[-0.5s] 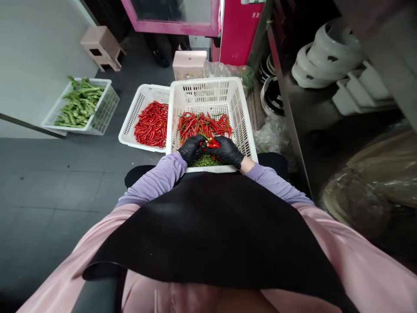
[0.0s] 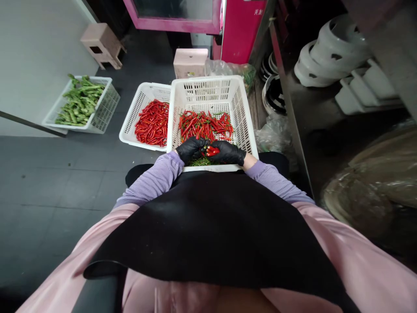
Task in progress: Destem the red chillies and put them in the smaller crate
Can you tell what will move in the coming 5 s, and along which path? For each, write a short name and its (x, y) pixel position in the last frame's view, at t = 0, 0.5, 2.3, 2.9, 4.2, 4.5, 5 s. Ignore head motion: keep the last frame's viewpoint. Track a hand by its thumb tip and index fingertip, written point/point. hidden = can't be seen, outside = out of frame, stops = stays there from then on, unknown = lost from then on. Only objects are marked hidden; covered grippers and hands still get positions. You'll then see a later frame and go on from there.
bunch of red chillies: (212, 150) (220, 144) (218, 147) (218, 150) hidden hidden hidden
left hand: (216, 136)/(205, 147) (221, 146)/(215, 147) (214, 151)/(209, 156) (211, 156)/(211, 150) (204, 159)/(204, 163) (206, 156)/(207, 159) (208, 154)/(210, 156)
right hand: (206, 158)/(208, 151) (211, 141)/(211, 137) (208, 140)/(212, 140) (210, 146)/(214, 145) (186, 103)/(188, 104) (225, 144)/(223, 143) (227, 141)/(225, 138)

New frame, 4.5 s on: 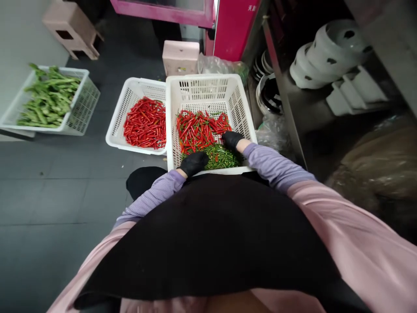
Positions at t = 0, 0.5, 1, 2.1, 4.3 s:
bunch of red chillies: hidden hidden (222, 146) hidden (218, 156)
left hand: (208, 160)/(208, 162) (210, 157)/(211, 159) (218, 157)/(214, 164) (211, 156)/(209, 159) (209, 155)/(209, 155)
right hand: (224, 145)/(222, 144) (226, 143)/(224, 139) (215, 152)/(218, 152) unknown

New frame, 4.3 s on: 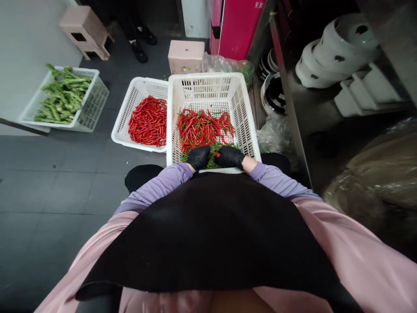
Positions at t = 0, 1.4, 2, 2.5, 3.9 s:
bunch of red chillies: (218, 156) (229, 143) (223, 149) (218, 150) (209, 152)
left hand: (208, 154)/(209, 154) (207, 155)/(208, 150) (216, 145)/(213, 158) (209, 159)/(208, 161) (206, 149)/(204, 158)
right hand: (211, 157)/(215, 158) (216, 139)/(223, 142) (216, 156)/(221, 155) (214, 153)/(217, 155) (203, 166)/(197, 156)

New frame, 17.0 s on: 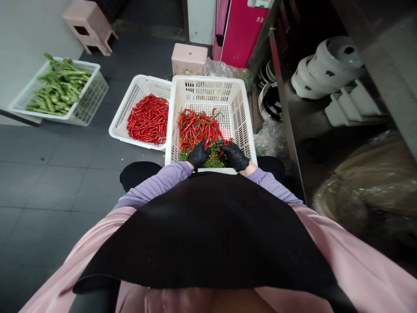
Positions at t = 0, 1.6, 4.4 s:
left hand: (215, 148)/(211, 143) (222, 155)/(217, 158) (203, 153)/(206, 147)

